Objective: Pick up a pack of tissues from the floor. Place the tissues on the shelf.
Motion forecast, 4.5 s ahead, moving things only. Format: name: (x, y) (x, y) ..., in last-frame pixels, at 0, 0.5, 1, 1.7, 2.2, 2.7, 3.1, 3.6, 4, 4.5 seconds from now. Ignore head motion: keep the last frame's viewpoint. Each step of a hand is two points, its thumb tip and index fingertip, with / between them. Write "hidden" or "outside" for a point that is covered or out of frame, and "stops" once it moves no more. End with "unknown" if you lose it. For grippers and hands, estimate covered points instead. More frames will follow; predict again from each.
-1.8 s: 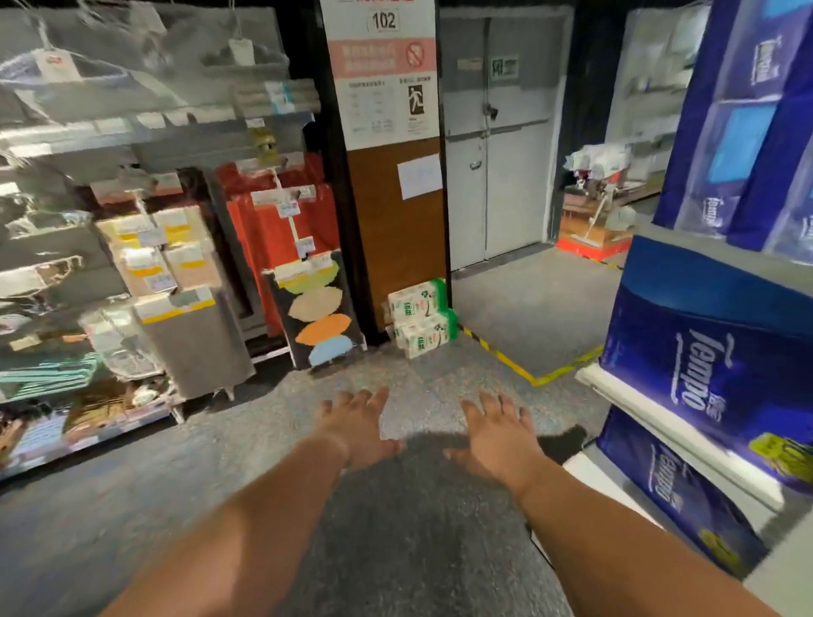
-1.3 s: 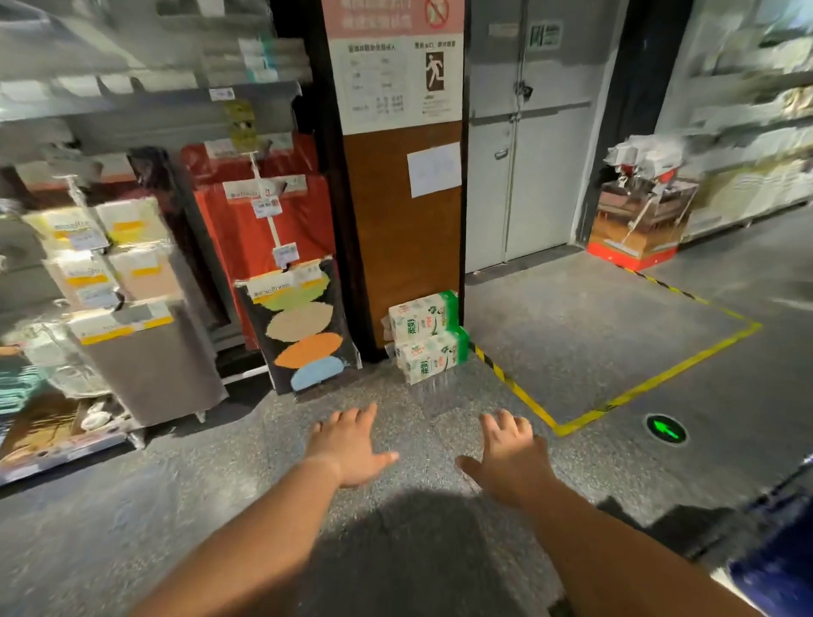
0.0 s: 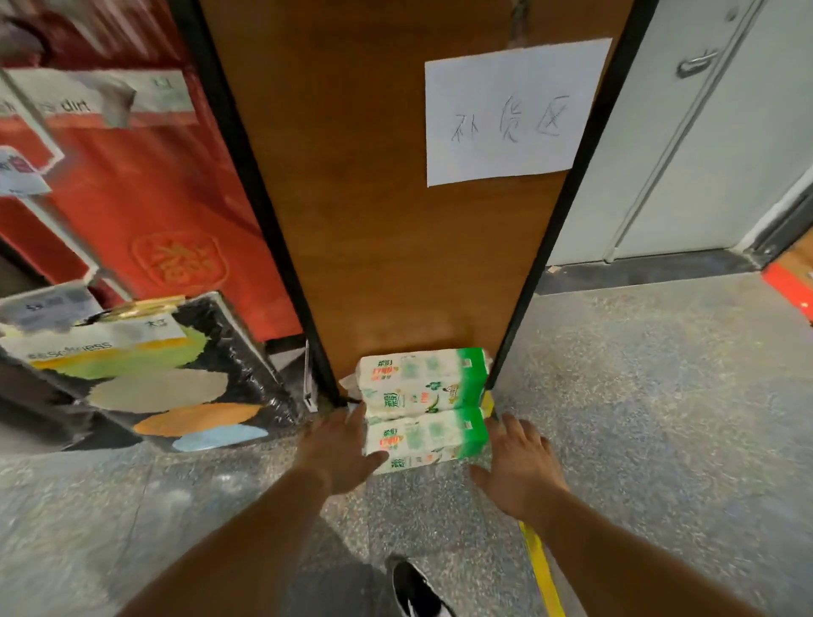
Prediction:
white and green tissue pack: (422, 380) (422, 380) (423, 376) (355, 386) (61, 594) hidden hidden hidden hidden hidden
left hand: (387, 450)/(362, 400) (399, 384)/(380, 348) (397, 393)/(387, 349) (332, 422)/(301, 378) outside unknown
right hand: (465, 460)/(488, 411) (444, 381)/(457, 345) (445, 388)/(441, 345) (388, 381)/(361, 344) (133, 534)/outside unknown

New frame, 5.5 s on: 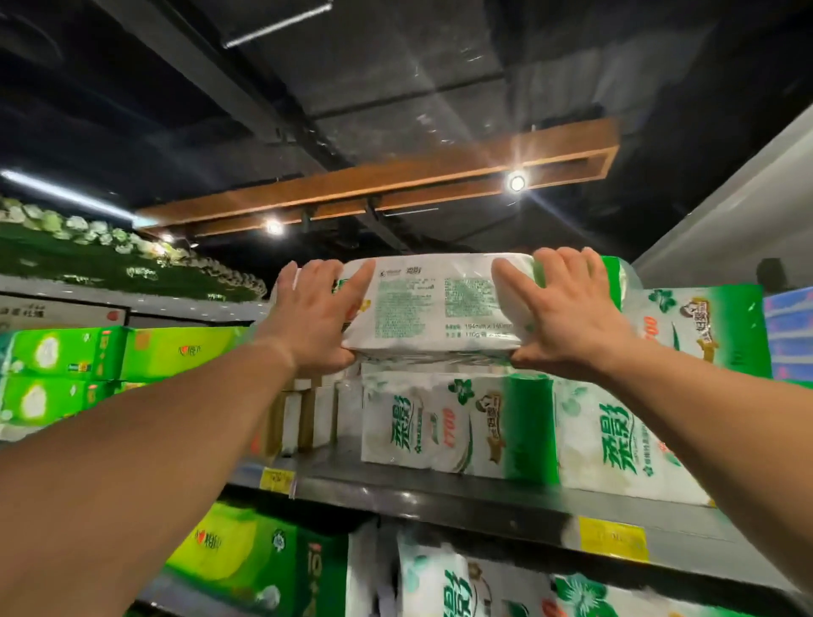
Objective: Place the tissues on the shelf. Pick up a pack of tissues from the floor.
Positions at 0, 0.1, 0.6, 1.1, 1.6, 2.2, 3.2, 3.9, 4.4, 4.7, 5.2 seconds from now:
white and green tissue pack: (445, 309) (425, 308) (420, 320) (438, 327) (450, 335) (457, 337) (436, 342) hidden hidden hidden hidden
left hand: (362, 351)/(369, 258) (361, 346)/(363, 264) (396, 341)/(394, 289) (412, 335)/(418, 293) (441, 323)/(427, 308) (448, 323)/(429, 305) (586, 448)/(587, 392) unknown
right hand: (505, 361)/(498, 264) (481, 351)/(473, 266) (469, 340)/(461, 284) (485, 334)/(482, 287) (467, 319)/(484, 303) (469, 324)/(490, 298) (570, 455)/(635, 429) unknown

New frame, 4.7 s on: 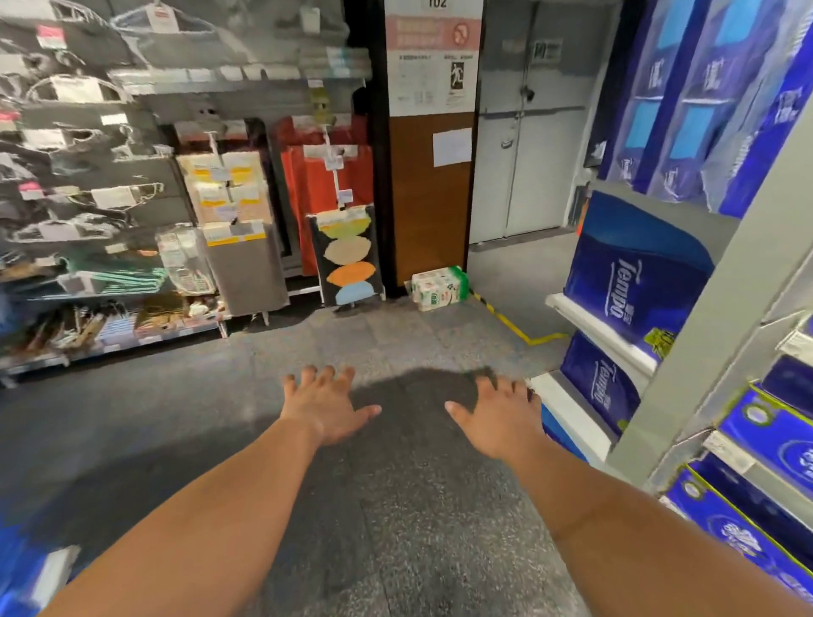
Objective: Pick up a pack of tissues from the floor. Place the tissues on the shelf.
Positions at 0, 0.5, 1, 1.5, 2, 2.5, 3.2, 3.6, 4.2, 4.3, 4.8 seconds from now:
white and green tissue pack: (441, 291) (441, 291) (441, 291) (441, 291) (441, 291) (441, 291) (443, 289) (444, 292) (411, 261) (404, 254) (386, 217)
left hand: (379, 404)/(349, 366) (389, 309)/(370, 294) (411, 253)/(396, 246) (428, 223)/(417, 218) (443, 208)/(431, 205) (439, 225)/(427, 224) (442, 287)/(428, 280) (438, 290)/(428, 281) (415, 257)/(397, 249) (411, 249)/(391, 241) (406, 208)/(380, 196)
right hand: (450, 400)/(483, 376) (431, 315)/(453, 307) (439, 252)/(455, 255) (457, 224)/(472, 223) (470, 203)/(477, 198) (461, 219)/(465, 214) (457, 282)/(450, 272) (458, 285)/(448, 276) (427, 249)/(412, 242) (420, 242)/(405, 233) (397, 197)/(378, 187)

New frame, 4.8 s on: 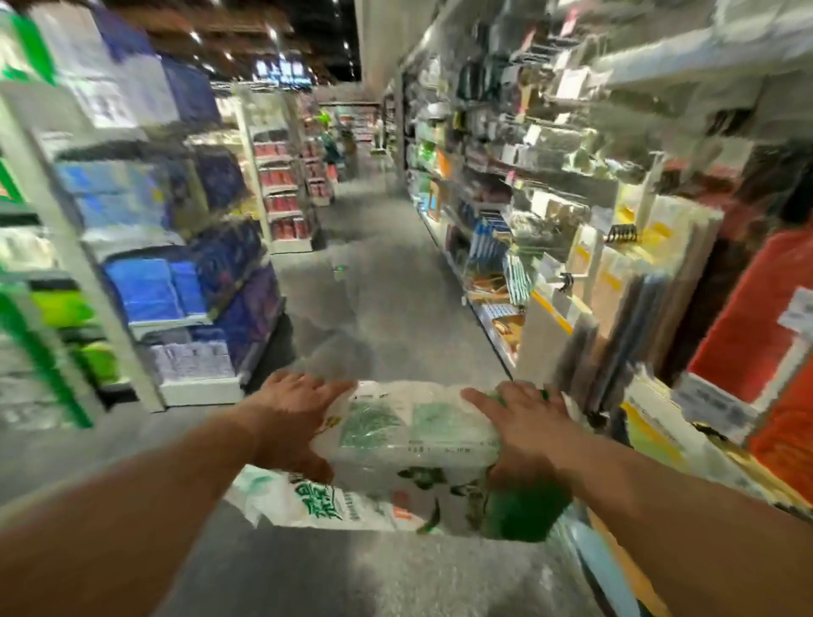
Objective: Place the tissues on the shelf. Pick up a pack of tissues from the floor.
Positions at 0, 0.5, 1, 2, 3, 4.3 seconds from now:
white and green tissue pack: (413, 455) outside outside outside outside outside
left hand: (337, 478)/(353, 372) outside outside outside outside outside
right hand: (477, 473)/(462, 381) (2, 125)/outside outside outside outside outside

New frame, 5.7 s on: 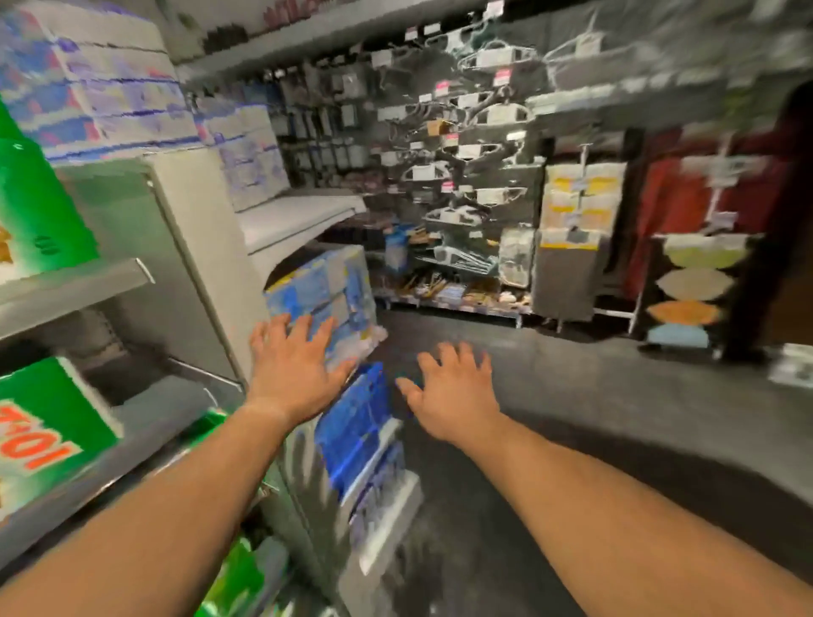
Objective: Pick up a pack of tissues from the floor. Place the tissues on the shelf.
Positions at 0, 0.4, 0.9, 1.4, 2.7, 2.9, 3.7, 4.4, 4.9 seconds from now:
white and green tissue pack: (794, 365) (794, 365) (794, 365) (794, 365) (794, 365) (794, 365) (794, 365) outside outside
left hand: (356, 363)/(327, 339) (713, 445)/(661, 388) outside outside outside outside outside outside outside
right hand: (401, 381)/(422, 359) (738, 459)/(752, 421) outside outside outside outside outside outside outside

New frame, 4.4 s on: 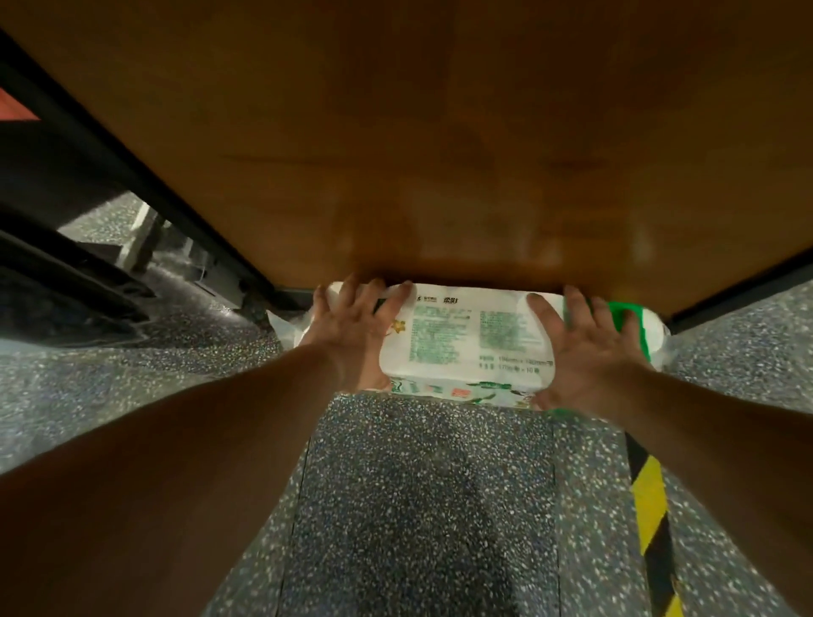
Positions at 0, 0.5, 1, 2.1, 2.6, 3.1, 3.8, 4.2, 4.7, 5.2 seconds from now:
white and green tissue pack: (476, 346) (401, 361) hidden hidden hidden hidden hidden hidden hidden hidden
left hand: (392, 386)/(404, 275) (264, 469)/(244, 292) unknown
right hand: (521, 403)/(535, 284) (478, 434)/(448, 262) unknown

